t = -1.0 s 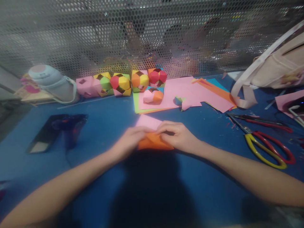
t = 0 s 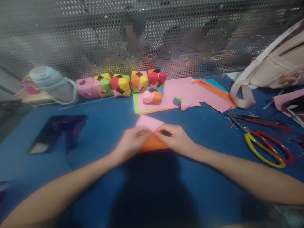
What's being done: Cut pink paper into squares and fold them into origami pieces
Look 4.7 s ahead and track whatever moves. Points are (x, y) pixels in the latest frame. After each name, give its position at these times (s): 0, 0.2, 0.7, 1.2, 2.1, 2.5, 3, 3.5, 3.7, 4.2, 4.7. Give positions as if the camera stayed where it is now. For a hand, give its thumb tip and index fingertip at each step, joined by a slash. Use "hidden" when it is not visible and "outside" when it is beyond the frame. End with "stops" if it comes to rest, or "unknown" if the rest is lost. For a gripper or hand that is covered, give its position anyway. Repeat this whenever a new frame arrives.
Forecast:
orange origami paper: (152, 144) (151, 141) (152, 140) (153, 146) (153, 143) (153, 142) (154, 144) (154, 149) (154, 147) (152, 147) (149, 135)
left hand: (150, 134)/(152, 134) (149, 132)/(150, 132) (150, 133)/(152, 133) (151, 136)/(154, 136) (153, 135)/(153, 136) (153, 135)/(152, 135) (154, 142)/(154, 138) (157, 140)/(151, 143) (153, 139)/(151, 141) (148, 142)/(156, 139) (146, 128)/(144, 131)
right hand: (157, 134)/(154, 136) (157, 134)/(154, 134) (158, 131)/(157, 135) (156, 136)/(157, 141) (155, 134)/(155, 138) (156, 135)/(155, 138) (157, 137)/(157, 140) (157, 139)/(159, 144) (157, 139)/(159, 144) (157, 138)/(158, 143) (154, 129)/(152, 129)

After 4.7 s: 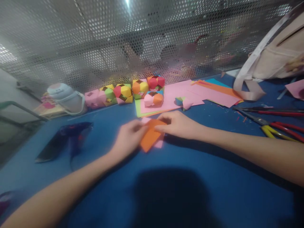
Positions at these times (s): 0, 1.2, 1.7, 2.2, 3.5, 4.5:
orange origami paper: (152, 135) (155, 139) (155, 138) (154, 140) (157, 144) (153, 137)
left hand: (148, 128)/(146, 131) (150, 132)/(151, 134) (152, 132)/(152, 134) (151, 132)/(150, 136) (152, 134)/(151, 142) (148, 130)/(150, 129)
right hand: (156, 128)/(154, 129) (159, 131)/(155, 133) (155, 127)/(158, 127) (157, 131)/(155, 135) (151, 130)/(150, 133) (152, 129)/(152, 132)

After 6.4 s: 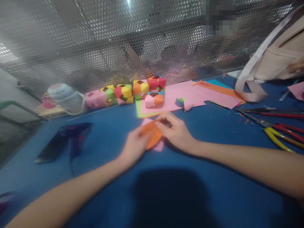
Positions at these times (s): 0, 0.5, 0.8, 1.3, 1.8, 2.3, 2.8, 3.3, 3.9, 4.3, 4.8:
orange origami paper: (152, 135) (154, 134) (153, 138) (153, 138) (154, 139) (153, 140) (151, 138) (149, 130) (152, 137) stops
left hand: (153, 132)/(155, 128) (153, 133)/(155, 130) (153, 133)/(153, 136) (151, 134)/(154, 135) (152, 133)/(154, 135) (152, 131)/(154, 135) (147, 126)/(150, 129) (142, 125)/(145, 124) (151, 129)/(153, 129) (149, 126)/(154, 129) (151, 128)/(154, 132)
right hand: (157, 124)/(156, 125) (157, 117)/(158, 127) (152, 130)/(152, 131) (153, 128)/(154, 132) (154, 129)/(154, 133) (153, 130)/(151, 130) (153, 129)/(153, 135) (154, 126)/(155, 129) (154, 127)/(152, 131) (155, 127)/(154, 131) (154, 129)/(154, 134)

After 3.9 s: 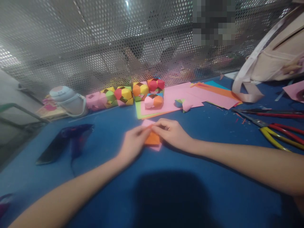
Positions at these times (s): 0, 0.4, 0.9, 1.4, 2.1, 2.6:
left hand: (151, 130)/(152, 130) (149, 127)/(153, 130) (150, 129)/(154, 133) (151, 133)/(153, 132) (150, 137)/(154, 134) (149, 133)/(153, 131)
right hand: (153, 128)/(152, 132) (154, 128)/(153, 132) (154, 129)/(153, 134) (154, 129)/(153, 134) (153, 130)/(152, 134) (153, 132)/(156, 137)

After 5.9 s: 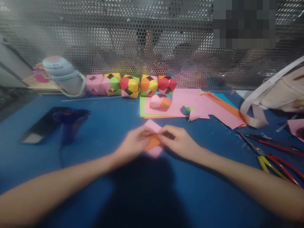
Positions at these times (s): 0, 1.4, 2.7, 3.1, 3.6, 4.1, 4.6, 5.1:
orange origami paper: (153, 141) (178, 119) stops
pink paper square: (154, 139) (159, 136) (158, 145) (159, 146) (160, 145) (160, 147) (160, 138) (160, 147)
left hand: (154, 137)/(156, 135) (149, 133)/(150, 122) (146, 139)/(151, 138) (146, 144)/(146, 145) (152, 152)/(155, 156) (151, 138)/(152, 140) (150, 134)/(147, 135) (147, 137)/(144, 141)
right hand: (159, 137)/(158, 138) (166, 132)/(163, 127) (171, 138)/(173, 142) (174, 141)/(172, 146) (169, 148)/(168, 153) (169, 136)/(165, 134) (169, 138)/(164, 127) (169, 139)/(166, 138)

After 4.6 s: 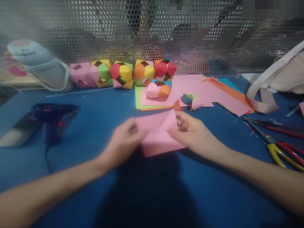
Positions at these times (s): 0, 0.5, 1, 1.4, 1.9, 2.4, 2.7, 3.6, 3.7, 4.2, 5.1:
pink paper square: (159, 132) (159, 141) (156, 147) (155, 147) (156, 147) (156, 147) (156, 148) (156, 148) (156, 148) (161, 143) (159, 142)
left hand: (146, 129)/(144, 129) (144, 132)/(141, 136) (141, 133)/(143, 137) (141, 134)/(142, 137) (142, 134)/(142, 137) (142, 135)/(142, 137) (142, 135)/(142, 137) (140, 135)/(141, 137) (140, 134)/(141, 137) (159, 161)/(164, 162) (157, 163)/(166, 158)
right hand: (169, 131)/(163, 120) (169, 133)/(165, 132) (165, 144)/(162, 147) (166, 154)/(163, 158) (166, 154)/(166, 157) (168, 155)/(167, 159) (169, 154)/(166, 159) (166, 156)/(172, 164) (168, 156)/(172, 163) (168, 169)/(169, 173) (170, 163)/(170, 170)

